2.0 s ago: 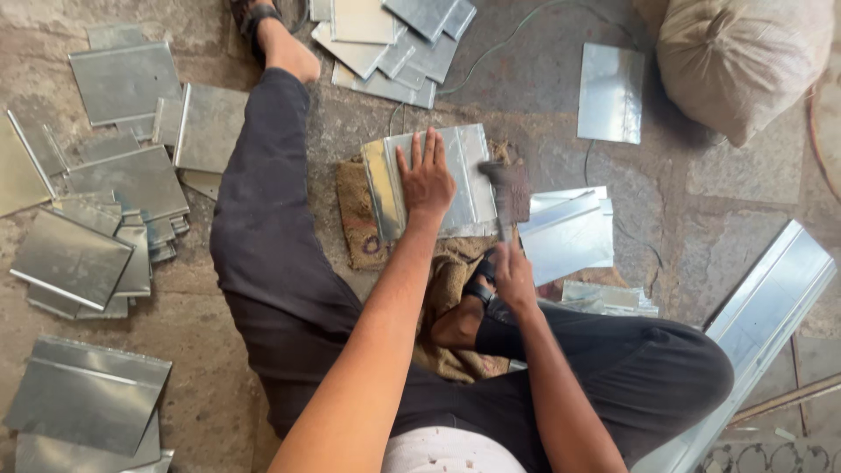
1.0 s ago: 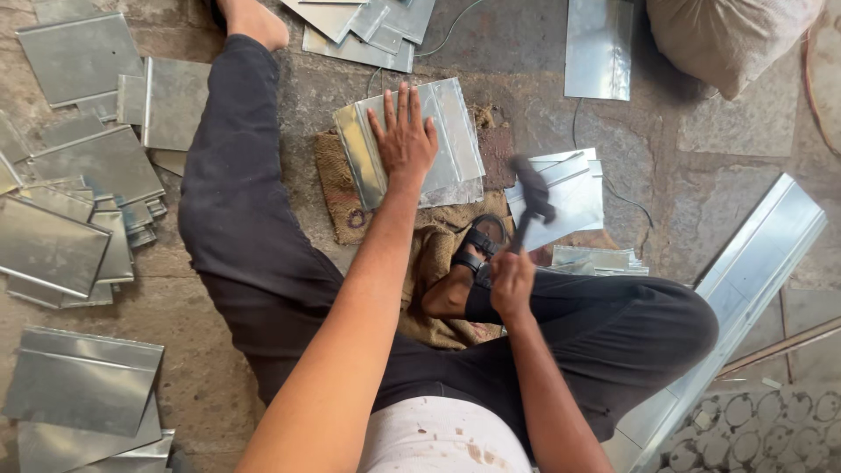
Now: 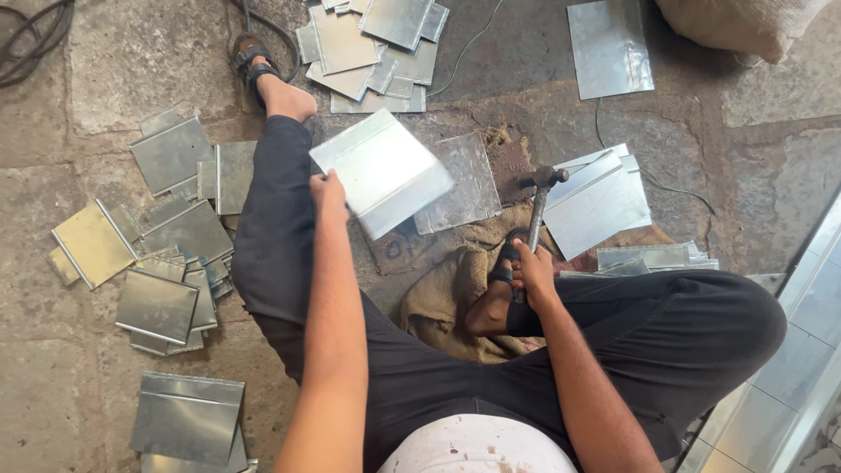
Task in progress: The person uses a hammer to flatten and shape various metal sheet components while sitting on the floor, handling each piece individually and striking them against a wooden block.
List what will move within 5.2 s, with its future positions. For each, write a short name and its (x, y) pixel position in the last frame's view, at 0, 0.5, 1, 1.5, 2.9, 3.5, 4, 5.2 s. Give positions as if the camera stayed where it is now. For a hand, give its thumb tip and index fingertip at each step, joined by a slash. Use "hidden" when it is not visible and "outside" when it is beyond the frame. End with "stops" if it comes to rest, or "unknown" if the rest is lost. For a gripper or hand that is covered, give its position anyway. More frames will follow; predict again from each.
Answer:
hammer: (539, 213) (534, 211) (517, 198) (590, 290) (481, 223) (549, 223) (705, 297) (692, 187)
large creased metal sheet: (381, 172) (419, 180) (417, 179) (413, 178) (411, 174) (413, 173) (415, 171) (420, 181)
left hand: (334, 157)/(331, 163) (417, 221)/(411, 237) (420, 154)/(412, 128) (418, 156)/(413, 128) (419, 142)/(398, 109) (419, 140)/(409, 112) (418, 143)/(415, 112) (424, 155)/(425, 117)
right hand: (516, 242)/(520, 250) (520, 238)/(518, 247) (521, 236)/(512, 254) (540, 289)/(532, 267) (501, 253)/(497, 263) (530, 245)/(523, 251) (623, 287)/(605, 251) (631, 228)/(603, 226)

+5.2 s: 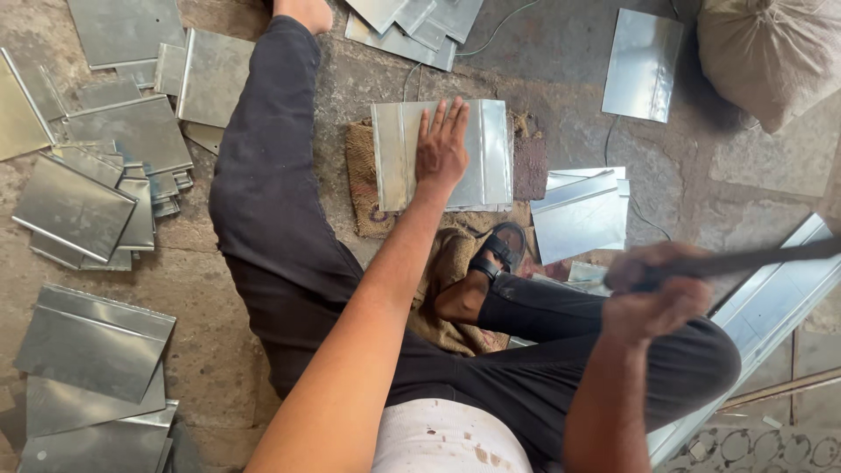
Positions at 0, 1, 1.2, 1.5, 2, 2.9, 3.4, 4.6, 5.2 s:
hammer: (749, 260) (504, 202) (620, 171) (703, 323) (780, 288) (616, 225) (759, 253) (517, 163) (543, 190)
large creased metal sheet: (440, 155) (441, 171) (441, 171) (443, 171) (444, 172) (441, 174) (443, 172) (450, 148) (448, 144)
left hand: (452, 128)/(467, 89) (454, 153)/(468, 106) (457, 153)/(466, 107) (451, 151)/(458, 112) (452, 147)/(463, 122) (454, 146)/(459, 115) (452, 148)/(460, 104) (457, 120)/(470, 76) (464, 115)/(474, 68)
right hand: (678, 281)/(639, 266) (519, 233)/(510, 241) (596, 241)/(569, 253) (608, 290)/(594, 261) (722, 300)/(689, 267) (572, 237)/(552, 230) (666, 258)/(635, 222) (527, 198)/(518, 216) (534, 232)/(522, 242)

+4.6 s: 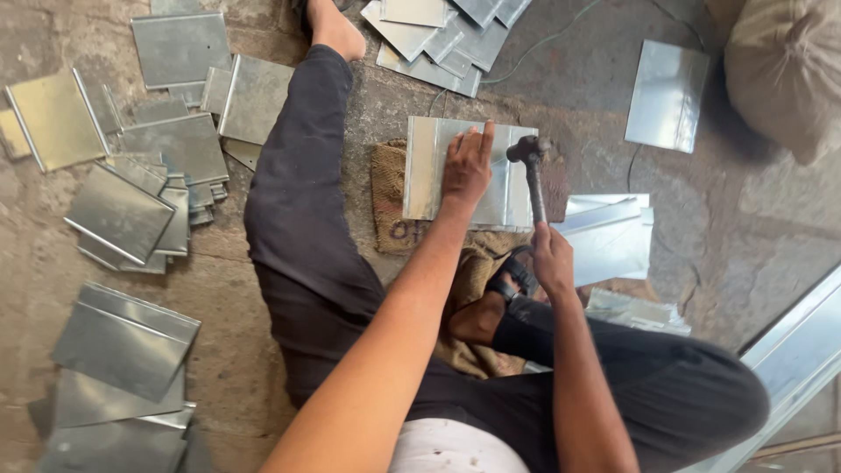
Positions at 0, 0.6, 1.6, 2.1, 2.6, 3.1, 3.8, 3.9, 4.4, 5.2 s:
hammer: (535, 188) (555, 216) (522, 240) (570, 213) (592, 221) (541, 224) (552, 213) (551, 215) (577, 200) (577, 200)
large creased metal sheet: (470, 172) (469, 168) (466, 167) (470, 166) (472, 171) (474, 172) (489, 159) stops
left hand: (478, 145)/(491, 105) (484, 141)/(495, 97) (483, 153)/(488, 116) (419, 153)/(407, 148) (430, 165)/(411, 158) (448, 190)/(413, 172) (345, 270)/(317, 247) (285, 296)/(255, 278) (247, 433)/(225, 424) (225, 167)/(217, 172)
right hand: (544, 222)/(534, 240) (550, 256)/(538, 265) (536, 282)/(522, 297) (573, 230)/(551, 254) (576, 241)/(560, 259) (522, 255)/(531, 259) (524, 259)/(554, 249) (527, 262)/(558, 252) (528, 279)/(552, 271) (476, 150)/(487, 122)

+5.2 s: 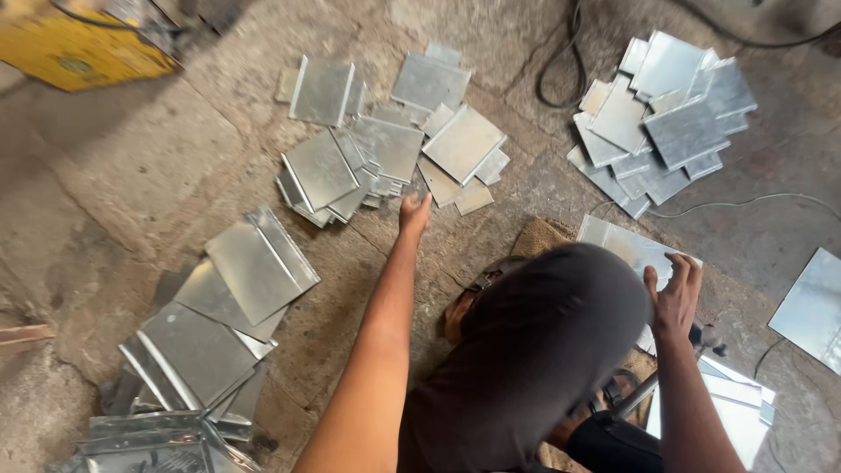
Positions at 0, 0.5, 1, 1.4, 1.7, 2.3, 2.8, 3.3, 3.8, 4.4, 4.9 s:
small metal panel with folded edges: (464, 143) (465, 133) (373, 136) (337, 164) stops
tabbed metal panel with X mark: (447, 181) (447, 181) (447, 181) (447, 181) (447, 181) (448, 163) (427, 138) (368, 159) (270, 172) stops
tabbed metal panel with small hole: (430, 83) (430, 83) (430, 83) (430, 83) (430, 83) (430, 83) (430, 83) (430, 83) (430, 83) (426, 80) (452, 102)
left hand: (436, 183)/(419, 183) (463, 132)/(436, 142) (390, 153)/(388, 162) (439, 176)/(410, 172) (468, 162)/(426, 146) (487, 163)/(500, 152) (451, 130)/(448, 108) (348, 151)/(336, 146) (392, 130)/(368, 104) (443, 106)/(408, 76) (466, 131)/(437, 97)
right hand: (646, 267)/(668, 251) (632, 253)/(644, 249) (631, 251)/(647, 245) (629, 252)/(641, 248) (631, 250)/(643, 248) (633, 247)/(644, 244) (635, 254)/(644, 252) (636, 260)/(646, 257) (633, 249)/(643, 247) stops

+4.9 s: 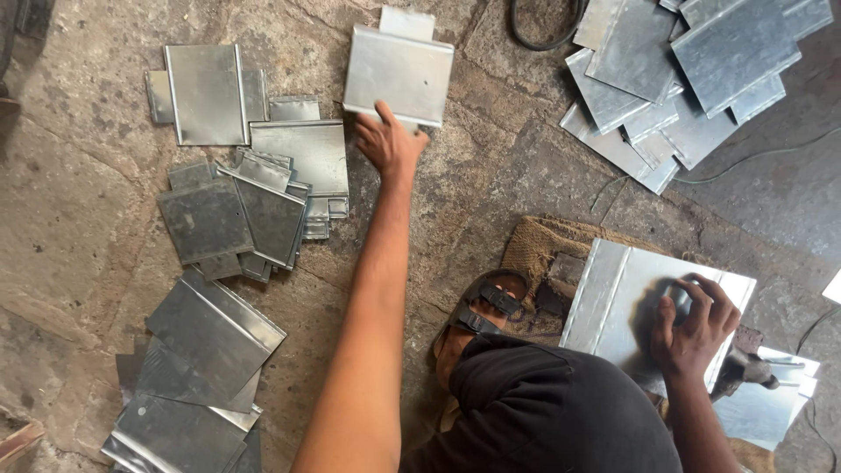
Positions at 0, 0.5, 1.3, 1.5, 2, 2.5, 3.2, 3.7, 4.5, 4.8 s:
large creased metal sheet: (657, 318) (657, 318) (657, 318) (657, 318) (657, 318) (657, 318) (657, 318) (657, 318) (592, 262) (512, 100)
tabbed metal panel with small hole: (398, 76) (357, 226) (235, 225) stops
black power cable: (545, 29) (545, 29) (545, 29) (545, 29) (545, 29) (545, 29) (560, 123) outside hidden hidden
left hand: (421, 134)/(370, 95) (366, 276)/(333, 261) (427, 268)/(383, 234) (497, 291)/(482, 248) (532, 289)/(522, 241) (573, 91)/(595, 0) (521, 169)/(518, 159) outside (536, 283)/(536, 273) (518, 284)/(480, 255)
right hand: (664, 297)/(681, 286) (670, 303)/(681, 297) (656, 325)/(681, 311) (647, 361)/(679, 338) (673, 357)/(683, 343) (673, 324)/(690, 317) (671, 326)/(688, 319) (676, 330)/(692, 322) (785, 440)/(757, 414) outside

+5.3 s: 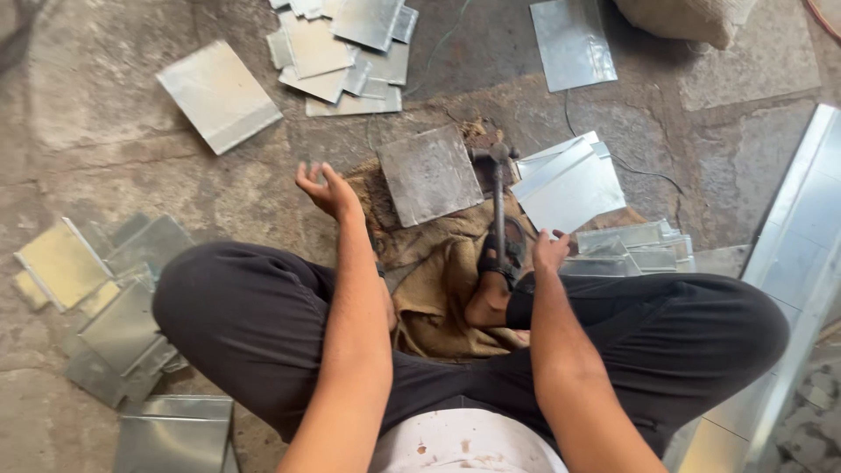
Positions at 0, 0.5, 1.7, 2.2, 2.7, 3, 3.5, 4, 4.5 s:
metal sheet with folded ridges: (598, 267) (598, 267) (603, 254) (579, 230) (593, 156) (481, 155) (429, 178) (421, 163) (418, 154)
left hand: (318, 158)/(296, 155) (367, 144)/(344, 132) (380, 130)/(357, 118) (388, 141)/(367, 132) (404, 158)/(399, 135) (392, 151)/(405, 153) (344, 163)/(358, 156) (349, 153)/(324, 128) (378, 161)/(349, 145)
right hand: (542, 213)/(563, 213) (538, 217)/(563, 213) (557, 226)/(570, 244) (629, 177)/(627, 186) (631, 126)/(620, 130) (614, 123)/(588, 132) (536, 140)/(514, 152) (522, 131)/(502, 139) (515, 124)/(492, 125)

